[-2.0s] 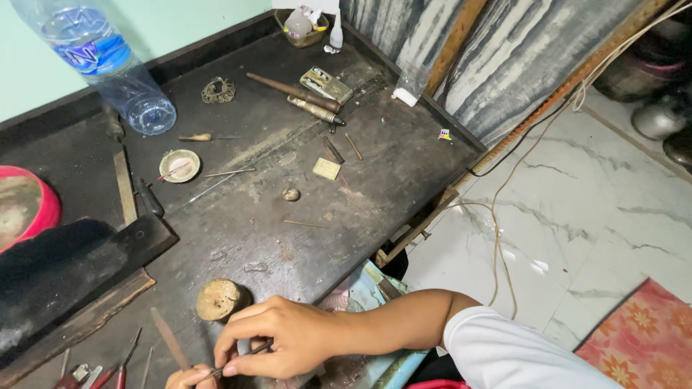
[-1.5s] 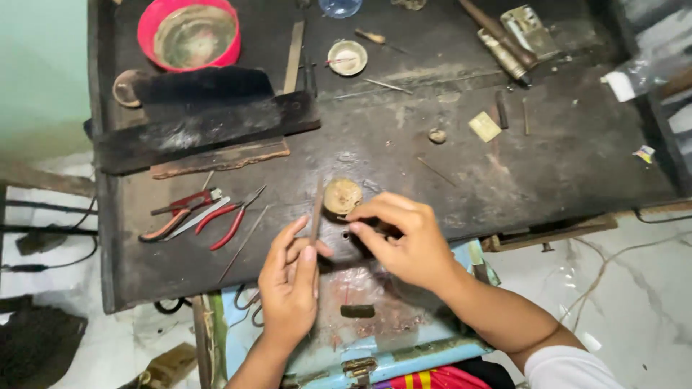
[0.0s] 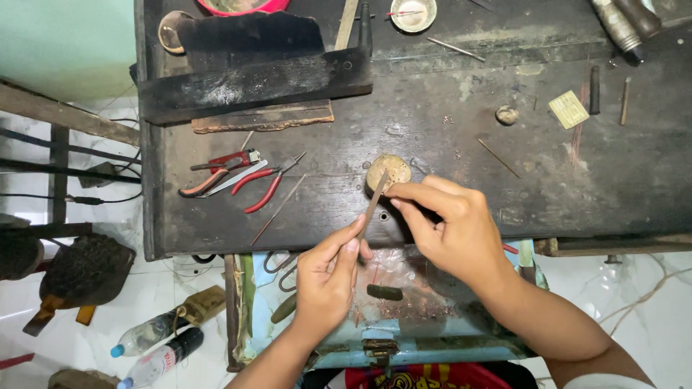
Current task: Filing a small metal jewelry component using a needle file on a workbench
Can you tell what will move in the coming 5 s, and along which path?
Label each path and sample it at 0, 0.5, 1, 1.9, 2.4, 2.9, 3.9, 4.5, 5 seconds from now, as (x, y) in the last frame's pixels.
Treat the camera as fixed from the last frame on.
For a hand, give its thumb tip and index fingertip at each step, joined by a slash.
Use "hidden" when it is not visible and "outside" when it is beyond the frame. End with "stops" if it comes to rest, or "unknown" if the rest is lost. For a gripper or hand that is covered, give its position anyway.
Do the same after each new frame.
flat metal needle file: (372, 207) (375, 199) (378, 190) (369, 205) (375, 201) (363, 209) (380, 191) (390, 179) (386, 176)
left hand: (355, 244)/(363, 219) (356, 234)/(369, 210) (360, 219)/(374, 195) (350, 242)/(360, 216) (358, 234)/(367, 209) (349, 245)/(351, 221) (364, 228)/(371, 204) (374, 213)/(387, 190) (369, 211)/(382, 188)
right hand: (396, 202)/(386, 194) (397, 200)/(383, 195) (399, 204)/(418, 181) (402, 206)/(406, 204) (403, 204)/(409, 211) stops

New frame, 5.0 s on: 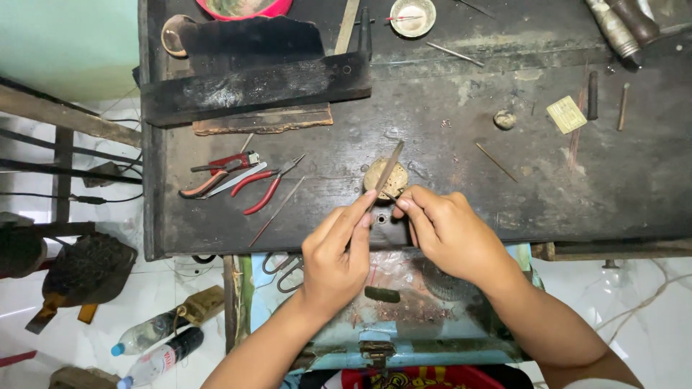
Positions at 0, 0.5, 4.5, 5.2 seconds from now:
flat metal needle file: (382, 182) (366, 200) (313, 179) (341, 183)
small fine-tipped pliers with red handles: (417, 207) hidden (494, 175) (484, 138)
left hand: (365, 216)/(377, 193) (346, 232)/(359, 210) (326, 220)/(318, 203) (353, 222)/(349, 206)
right hand: (404, 201)/(402, 218) (403, 205)/(402, 220) (473, 165)/(485, 161) (471, 130)/(477, 128)

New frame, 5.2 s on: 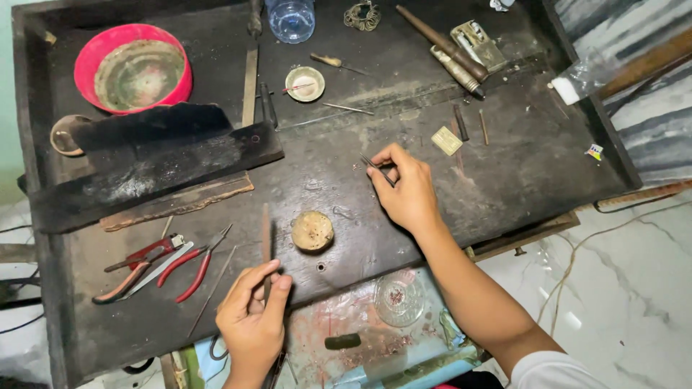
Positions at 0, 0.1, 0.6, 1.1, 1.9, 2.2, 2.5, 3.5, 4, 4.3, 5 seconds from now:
flat metal needle file: (266, 244) (268, 243) (267, 244) (267, 244) (269, 245) (268, 245) (268, 246) (269, 245) (269, 244) (269, 247) (266, 261)
small fine-tipped pliers with red handles: (384, 175) (380, 172) (385, 168) (393, 178) (390, 178) (394, 189) (400, 196) (401, 196) (401, 197) (400, 197) (330, 283)
left hand: (286, 279)/(279, 265) (286, 279)/(278, 263) (285, 279)/(277, 264) (285, 279)/(277, 264) (284, 280)/(278, 265) (283, 280)/(277, 265) (283, 280)/(278, 263) (281, 279)/(278, 264) (283, 279)/(277, 264) (284, 280)/(278, 264) (285, 288)/(287, 286)
right hand: (372, 170)/(376, 168) (367, 167)/(371, 166) (371, 160)/(376, 161) (378, 175)/(373, 169) (380, 173)/(369, 167) (381, 189)/(373, 184) (391, 195)/(380, 194) (387, 195)/(372, 193) (389, 196)/(373, 196) (385, 192)/(372, 191) (305, 286)/(292, 285)

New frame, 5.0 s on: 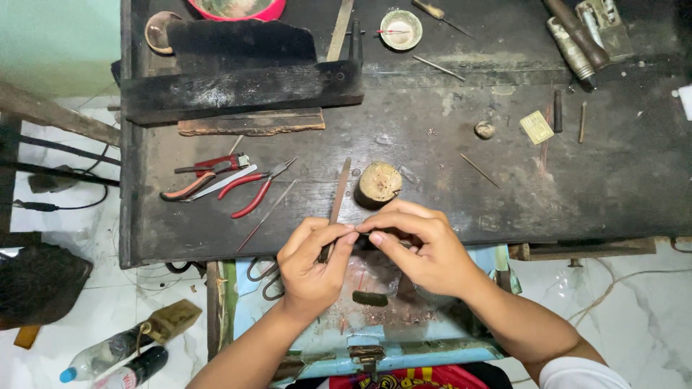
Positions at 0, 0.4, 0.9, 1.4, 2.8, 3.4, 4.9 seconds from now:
flat metal needle file: (338, 199) (340, 195) (349, 193) (348, 194) (364, 219) (370, 208) (358, 217)
small fine-tipped pliers with red handles: (398, 237) (397, 238) (396, 240) (397, 237) (420, 220) stops
left hand: (351, 229)/(354, 228) (348, 228)/(354, 228) (349, 230)/(357, 230) (352, 230)/(358, 227) (347, 254)/(357, 231) (354, 234)/(370, 214) (336, 248)/(352, 225)
right hand: (371, 233)/(359, 229) (373, 234)/(369, 233) (371, 234)/(370, 235) (372, 232)/(370, 233) (392, 208)/(382, 201) (392, 206)/(380, 201) (390, 207)/(396, 207)

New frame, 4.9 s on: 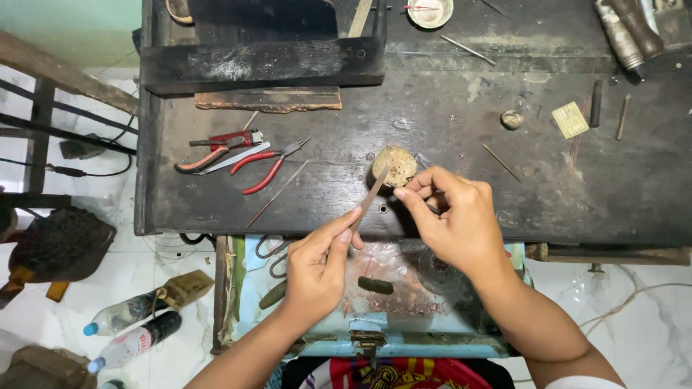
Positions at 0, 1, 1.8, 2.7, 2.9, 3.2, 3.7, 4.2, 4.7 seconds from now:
flat metal needle file: (368, 201) (371, 201) (371, 198) (380, 181) (381, 180) (383, 175) (357, 174) (374, 196) (387, 180)
small fine-tipped pliers with red handles: (430, 207) (430, 204) (426, 199) (413, 266) (415, 270) (414, 269) (409, 225) (412, 223) (415, 220)
left hand: (343, 231)/(361, 208) (351, 227)/(368, 207) (352, 221)/(370, 202) (384, 228)/(389, 217) (383, 225)/(390, 211) (382, 220)/(387, 205) (348, 212)/(354, 180) (351, 230)/(366, 209) (365, 214)/(383, 192)
right hand: (402, 193)/(408, 194) (405, 192)/(411, 197) (405, 190)/(410, 200) (401, 232)/(394, 240) (400, 235)/(393, 241) (400, 235)/(392, 241) (395, 205)/(393, 204) (393, 201)/(397, 211) (400, 199)/(392, 209)

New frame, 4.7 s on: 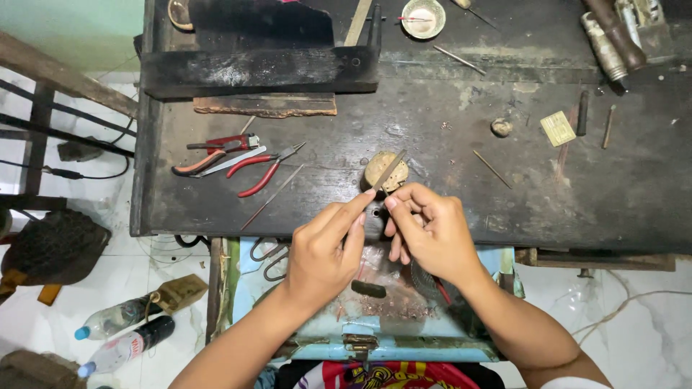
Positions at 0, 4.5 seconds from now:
flat metal needle file: (378, 184) (321, 183)
small fine-tipped pliers with red handles: (407, 224) (422, 234)
left hand: (357, 216)/(374, 196) (338, 218)/(331, 206)
right hand: (392, 203)/(384, 213) (409, 232)/(414, 230)

